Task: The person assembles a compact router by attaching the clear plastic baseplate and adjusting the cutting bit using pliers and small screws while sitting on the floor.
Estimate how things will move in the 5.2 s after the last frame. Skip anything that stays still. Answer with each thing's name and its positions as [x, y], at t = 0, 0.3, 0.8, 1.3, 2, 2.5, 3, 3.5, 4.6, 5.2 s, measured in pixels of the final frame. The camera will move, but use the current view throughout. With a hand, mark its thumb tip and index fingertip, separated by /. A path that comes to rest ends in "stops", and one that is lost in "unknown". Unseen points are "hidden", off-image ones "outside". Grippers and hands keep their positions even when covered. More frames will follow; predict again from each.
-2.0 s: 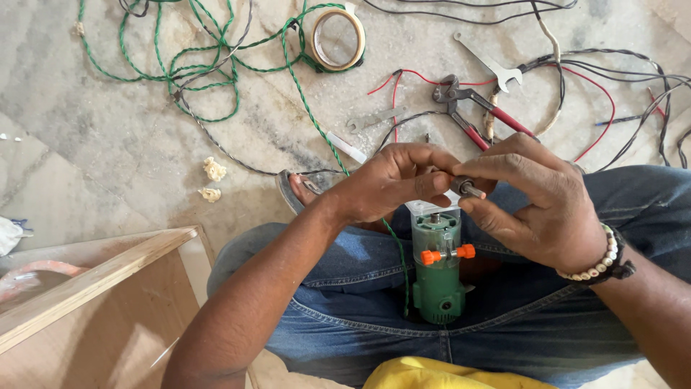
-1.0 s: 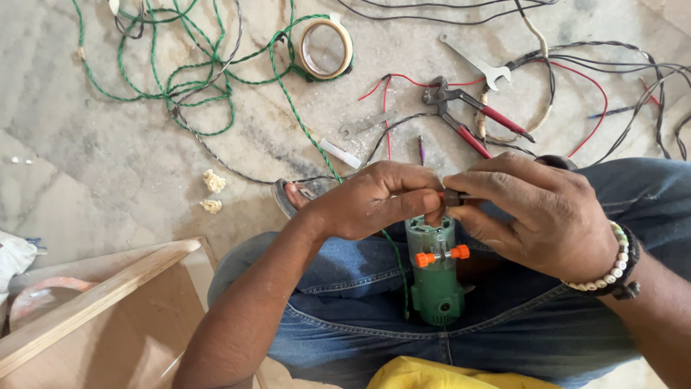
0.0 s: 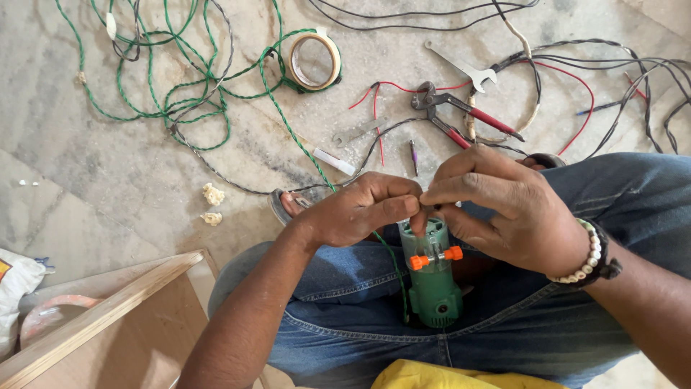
orange router bit with steel shank: [436, 195] [445, 193] hidden hidden hidden hidden hidden hidden [439, 231] [466, 239]
dark metal collet nut: [435, 205] [430, 196] hidden hidden hidden hidden hidden hidden [455, 237] [454, 238]
left hand: [415, 206]/[424, 229] [420, 204]/[423, 218] [380, 197]/[397, 187] [388, 205]/[395, 192] [408, 192]/[406, 183] [455, 250]/[434, 253] [449, 244]/[434, 265] [440, 240]/[440, 259] [445, 254]/[450, 230] [443, 239]/[451, 230]
right hand: [441, 218]/[427, 196] [432, 221]/[430, 169] [435, 227]/[427, 198] [424, 212]/[426, 200] [430, 209]/[431, 204] [463, 264]/[459, 225] [467, 259]/[459, 227] [471, 254]/[456, 232] [461, 264]/[463, 224] [464, 259]/[463, 222]

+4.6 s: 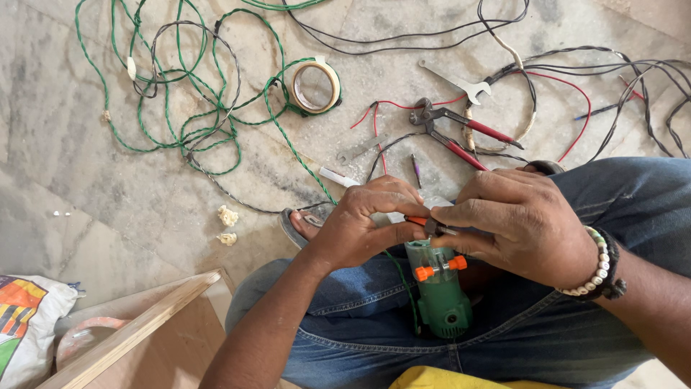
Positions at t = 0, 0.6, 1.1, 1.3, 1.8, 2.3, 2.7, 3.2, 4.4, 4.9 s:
orange router bit with steel shank: [419, 220] [444, 227] [443, 217] [442, 213] [414, 207] [422, 201] [442, 216] [421, 214] [440, 226] [440, 230]
dark metal collet nut: [433, 226] [431, 226] [430, 216] [429, 212] [429, 215] [429, 216] [429, 216] [432, 219] [430, 226] [428, 227]
left hand: [424, 242]/[431, 219] [422, 228]/[436, 220] [414, 215]/[424, 237] [418, 221]/[429, 215] [424, 230]/[431, 205] [417, 213]/[434, 215] [414, 209]/[434, 221] [418, 223]/[432, 210] [422, 226]/[435, 217] [420, 229]/[433, 218]
right hand: [440, 251]/[440, 213] [442, 246]/[438, 211] [444, 231]/[428, 213] [441, 233]/[431, 193] [444, 235]/[425, 209] [442, 234]/[419, 210] [441, 234]/[428, 201] [439, 239]/[430, 205] [441, 243]/[420, 213] [443, 245]/[423, 215]

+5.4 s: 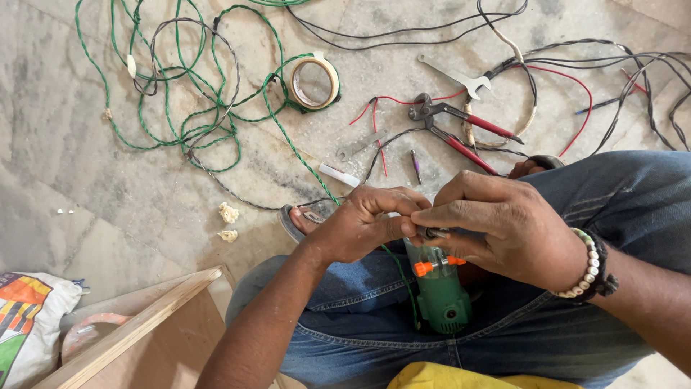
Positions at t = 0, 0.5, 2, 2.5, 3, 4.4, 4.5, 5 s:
orange router bit with steel shank: [441, 233] [420, 217] [437, 201] [435, 227] [443, 246] [419, 207] [421, 207] [407, 162]
dark metal collet nut: [426, 232] [433, 222] [450, 194] [446, 227] [454, 247] [449, 200] [454, 201] [429, 204]
left hand: [416, 228]/[430, 226] [422, 230]/[434, 213] [434, 222]/[425, 208] [437, 242]/[429, 221] [441, 258]/[433, 256] [412, 224]/[416, 219] [412, 226]/[419, 220] [401, 177]/[432, 187]
right hand: [437, 249]/[421, 219] [436, 246]/[430, 207] [444, 212]/[440, 198] [434, 254]/[446, 225] [437, 265]/[461, 241] [453, 213]/[442, 179] [458, 211]/[447, 178] [434, 218]/[420, 188]

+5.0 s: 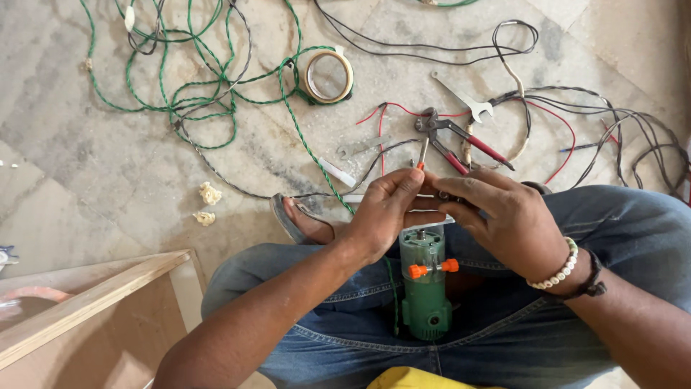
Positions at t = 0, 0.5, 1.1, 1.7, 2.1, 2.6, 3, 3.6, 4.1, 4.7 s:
orange router bit with steel shank: [422, 158] [419, 157] [451, 182] [448, 198] [446, 201] [448, 203] [400, 134] [423, 159] [447, 175] [448, 183]
dark metal collet nut: [444, 196] [434, 198] [411, 204] [406, 212] hidden hidden hidden hidden [487, 156] [481, 162]
small metal collet sleeve: hidden hidden [477, 162] [481, 185] [474, 196] [472, 201] hidden hidden hidden hidden
left hand: [415, 170]/[439, 185] [418, 171]/[444, 182] [447, 206]/[448, 204] [449, 215]/[440, 209] [447, 221]/[435, 205] [446, 222]/[435, 203] [395, 151]/[422, 163] [419, 177]/[450, 171] [442, 198]/[448, 186] [444, 201]/[444, 187]
right hand: [445, 210]/[437, 180] [442, 211]/[434, 182] [502, 173]/[491, 154] [485, 191]/[477, 176] [472, 207]/[470, 185] [460, 216]/[459, 192] [571, 148]/[560, 136] [426, 202]/[443, 179] [500, 162]/[490, 151] [494, 170]/[483, 153]

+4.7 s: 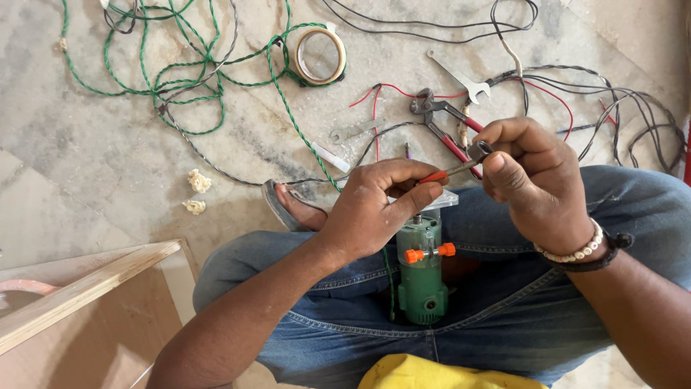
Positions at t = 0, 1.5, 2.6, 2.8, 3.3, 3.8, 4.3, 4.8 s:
orange router bit with steel shank: [445, 174] [427, 160] [436, 179] [436, 177] [435, 177] [417, 172] [413, 162] [410, 161]
dark metal collet nut: [479, 151] [438, 155] [451, 175] [452, 174] [450, 174] [436, 173] [431, 166] [429, 162]
small metal collet sleeve: hidden [494, 139] [469, 172] [469, 170] [468, 173] [445, 173] [441, 167] [436, 162]
left hand: [440, 193]/[440, 179] [428, 177]/[432, 165] [441, 195]/[438, 175] [440, 194]/[435, 175] [436, 193]/[436, 177] [432, 184]/[443, 165] [426, 174]/[440, 159] [422, 166]/[437, 158]
right hand: [493, 160]/[482, 141] [509, 137]/[489, 135] [465, 182]/[468, 163] [459, 185]/[464, 159] [466, 176]/[468, 159] [458, 191]/[471, 170] [447, 217]/[443, 174] [455, 190]/[460, 165]

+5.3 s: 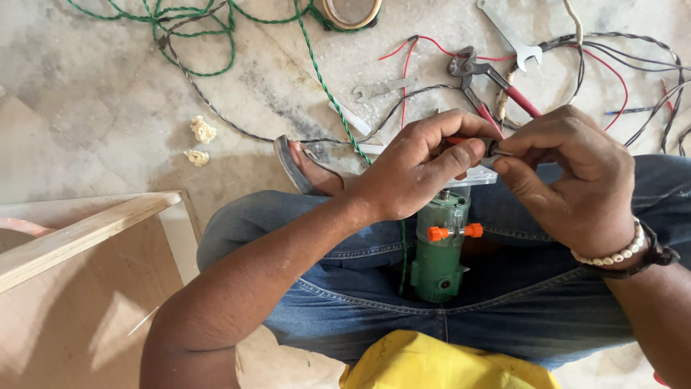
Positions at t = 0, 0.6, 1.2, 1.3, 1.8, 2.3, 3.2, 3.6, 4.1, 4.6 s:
orange router bit with steel shank: [462, 140] [483, 144] [484, 143] [485, 143] [484, 143] hidden hidden hidden hidden hidden
dark metal collet nut: [488, 147] [494, 143] [493, 143] [494, 143] [492, 143] [564, 93] outside stops
small metal collet sleeve: [498, 139] [511, 143] [512, 142] [513, 143] hidden hidden hidden hidden hidden hidden
left hand: [481, 152]/[497, 140] [477, 151]/[482, 146] [475, 149]/[480, 145] [475, 149]/[480, 146] [475, 150]/[477, 148] [445, 165]/[444, 122] [454, 147]/[443, 134] [454, 152]/[440, 139] [442, 143]/[428, 135] [443, 147]/[429, 134]
right hand: [494, 160]/[511, 141] [521, 142]/[530, 132] [516, 148]/[524, 131] [514, 148]/[524, 130] [515, 151]/[523, 132] [510, 146]/[518, 129] [488, 173]/[493, 157] [479, 178]/[485, 158] [469, 187]/[477, 161] [468, 192]/[474, 165]

